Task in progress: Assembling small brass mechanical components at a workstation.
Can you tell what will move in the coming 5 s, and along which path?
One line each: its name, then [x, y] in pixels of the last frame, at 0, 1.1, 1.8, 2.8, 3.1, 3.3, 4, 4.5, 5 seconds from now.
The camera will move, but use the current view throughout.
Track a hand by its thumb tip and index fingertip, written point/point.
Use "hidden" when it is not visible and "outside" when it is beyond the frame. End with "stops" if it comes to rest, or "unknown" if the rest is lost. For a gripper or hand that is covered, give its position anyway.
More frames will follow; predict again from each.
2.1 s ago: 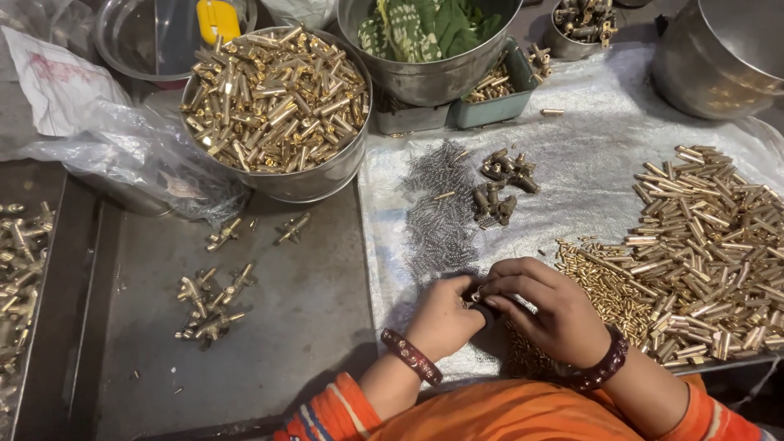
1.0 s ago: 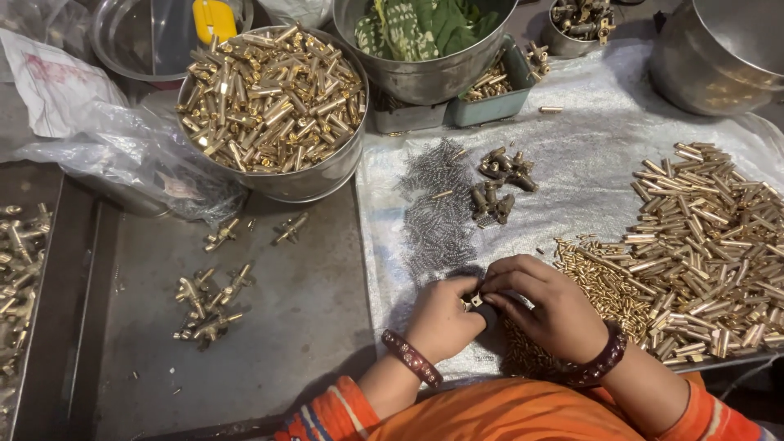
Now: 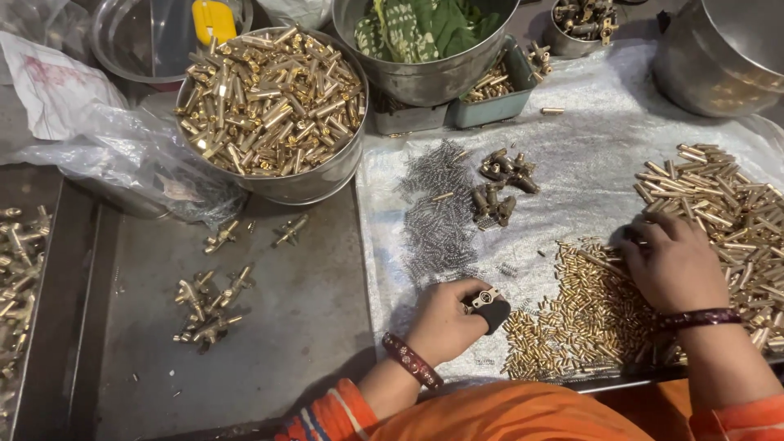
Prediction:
brass valve body: [485, 298] [484, 302] [485, 304] [483, 309] [480, 311] [481, 312] [482, 305] [482, 299] [466, 296]
brass cylindrical sleeve: hidden [509, 285] [500, 288] [495, 302] [488, 304] [488, 304] hidden hidden hidden
left hand: [490, 314]/[495, 295] [491, 318]/[497, 297] [500, 312]/[502, 303] [493, 325]/[496, 311] [494, 327]/[497, 312] [494, 331]/[500, 309] [499, 318]/[501, 328] [485, 292]/[496, 295] [467, 267]/[479, 285]
right hand: [625, 243]/[637, 224] [518, 294]/[504, 279] [514, 292]/[500, 281] [513, 295]/[500, 288] [508, 302]/[496, 292] [508, 305]/[496, 291] [510, 335]/[501, 318] [542, 296]/[532, 269] [572, 259]/[567, 243]

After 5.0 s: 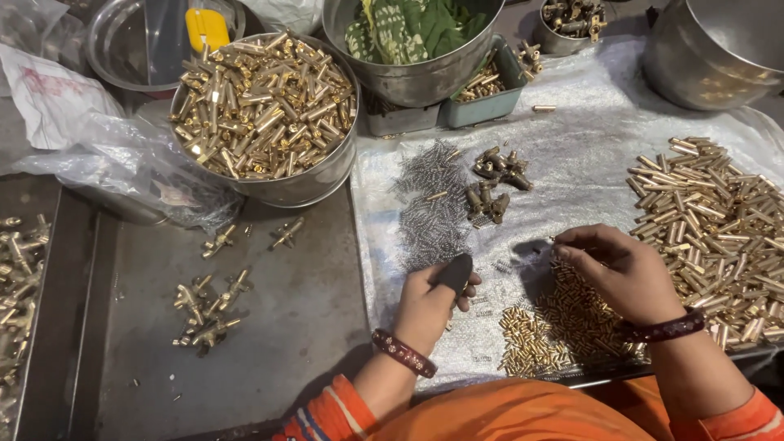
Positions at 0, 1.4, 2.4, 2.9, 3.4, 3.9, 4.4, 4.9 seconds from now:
brass valve body: [463, 294] [458, 300] [458, 307] [473, 304] [213, 301] hidden hidden hidden
left hand: [463, 265]/[476, 283] [457, 255]/[474, 291] [464, 261]/[466, 286] [472, 281]/[482, 289] [237, 307]/[209, 290] [306, 298]/[300, 265] [506, 310]/[513, 299] [493, 310]/[505, 301]
right hand: [567, 256]/[563, 240] [537, 304]/[533, 287] [484, 297]/[482, 281] [491, 308]/[495, 292] [599, 269]/[609, 245] [592, 256]/[592, 235] [541, 238]/[539, 202] [473, 201]/[475, 172]

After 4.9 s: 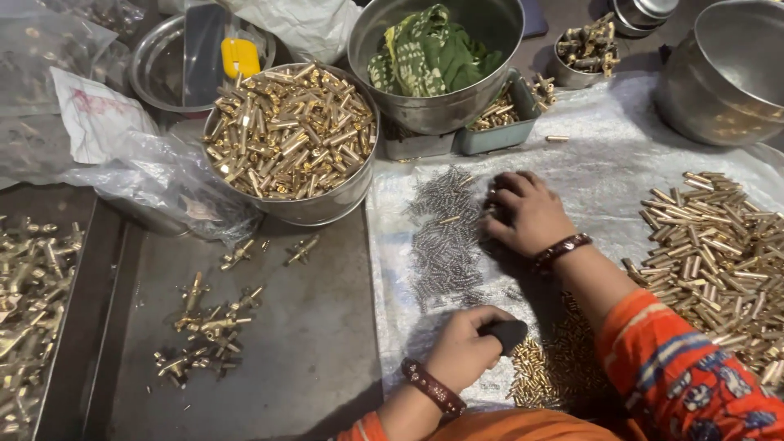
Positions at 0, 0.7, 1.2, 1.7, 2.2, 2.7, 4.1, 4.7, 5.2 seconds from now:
bunch of dark brass valve bodies: [502, 206] [578, 240] [588, 234] stops
brass valve body: hidden hidden [514, 279] [519, 282] [521, 284] [520, 336] [511, 321] [510, 315] [508, 322]
left hand: [505, 338]/[517, 330] [504, 346]/[519, 336] [495, 331]/[509, 319] [506, 335]/[513, 326] [509, 306]/[511, 280] [516, 358]/[516, 320] [516, 341]/[514, 323] [507, 338]/[525, 316] [508, 344]/[523, 314]
right hand: [486, 228]/[489, 199] [584, 257]/[588, 239] [529, 277]/[531, 260] [547, 245]/[551, 232] [577, 328]/[575, 311] [546, 335]/[539, 318] [622, 268]/[630, 258] [545, 317]/[546, 301] [554, 328]/[553, 314]

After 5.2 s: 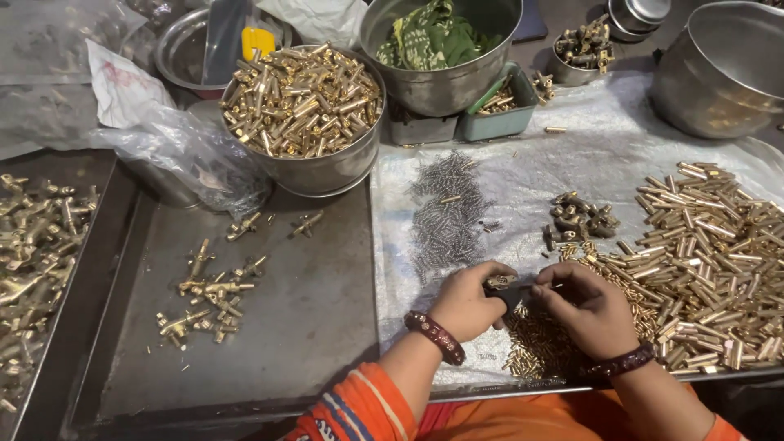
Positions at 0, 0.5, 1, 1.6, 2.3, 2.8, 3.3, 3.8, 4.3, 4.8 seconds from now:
brass valve body: [500, 284] [497, 294] [478, 291] [484, 281] [494, 301] [487, 319] [483, 319] [478, 317] [473, 311] [471, 312]
brass cylindrical sleeve: [537, 285] [523, 292] [502, 287] [492, 272] [498, 294] hidden hidden hidden hidden hidden
left hand: [499, 304]/[514, 278] [499, 316]/[505, 291] [481, 315]/[492, 295] [492, 299]/[499, 277] [509, 318]/[509, 311] [488, 287]/[493, 309] [489, 287]/[494, 325] [473, 283]/[487, 317] [462, 281]/[479, 308] [462, 276]/[475, 297]
right hand: [544, 293]/[543, 280] [533, 301]/[525, 283] [512, 300]/[501, 285] [506, 266]/[501, 256] [512, 287]/[508, 277] [525, 290]/[518, 277] [520, 312]/[513, 294] [508, 307]/[492, 288] [506, 302]/[501, 292] [489, 314]/[491, 302]

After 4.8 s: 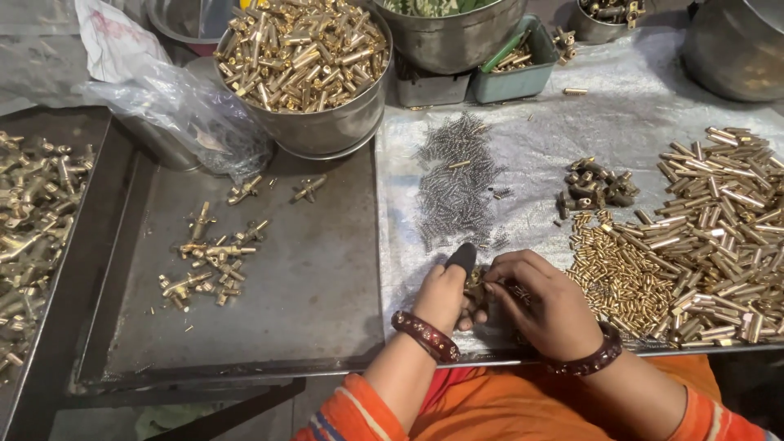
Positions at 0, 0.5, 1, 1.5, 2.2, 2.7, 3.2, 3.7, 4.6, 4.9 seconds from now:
left hand: [466, 252]/[478, 274] [463, 249]/[480, 283] [471, 252]/[481, 280] [486, 260]/[493, 297] [490, 299]/[501, 285] [492, 301]/[504, 283] [492, 302]/[501, 282] [492, 306]/[504, 286] [499, 307]/[511, 285] [499, 306]/[508, 286]
right hand: [492, 291]/[494, 278] [507, 283]/[504, 271] [495, 291]/[497, 280] [511, 277]/[513, 264] [540, 259]/[534, 245] [539, 278]/[540, 260] [535, 272]/[530, 259] [530, 275]/[527, 260] [518, 290]/[514, 273] [528, 287]/[522, 271]

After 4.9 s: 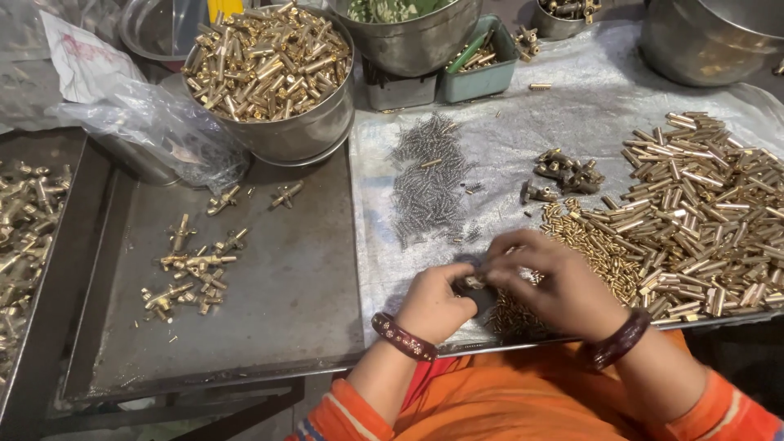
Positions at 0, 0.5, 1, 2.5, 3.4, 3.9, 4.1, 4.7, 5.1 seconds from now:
brass valve body: [472, 283] [473, 272] [472, 278] [447, 285] [450, 301] hidden hidden hidden hidden
brass valve body: [537, 194] [537, 194] [537, 194] [537, 194] [522, 193] [442, 253] [444, 253] [454, 267] [462, 270]
brass cylindrical sleeve: hidden hidden [481, 265] [453, 270] hidden hidden hidden hidden hidden
left hand: [477, 299]/[485, 279] [476, 291]/[491, 273] [473, 297]/[482, 273] [448, 242]/[464, 285] [462, 258]/[466, 274] [447, 274]/[461, 249] [448, 275]/[457, 247] [471, 281]/[474, 262] [471, 288]/[476, 263]
right hand: [502, 278]/[495, 263] [602, 201]/[616, 195] [498, 261]/[490, 251] [491, 268]/[482, 255] [512, 220]/[515, 201] [491, 255]/[483, 236] [483, 271]/[472, 256] [477, 272]/[477, 260] [494, 264]/[492, 253]

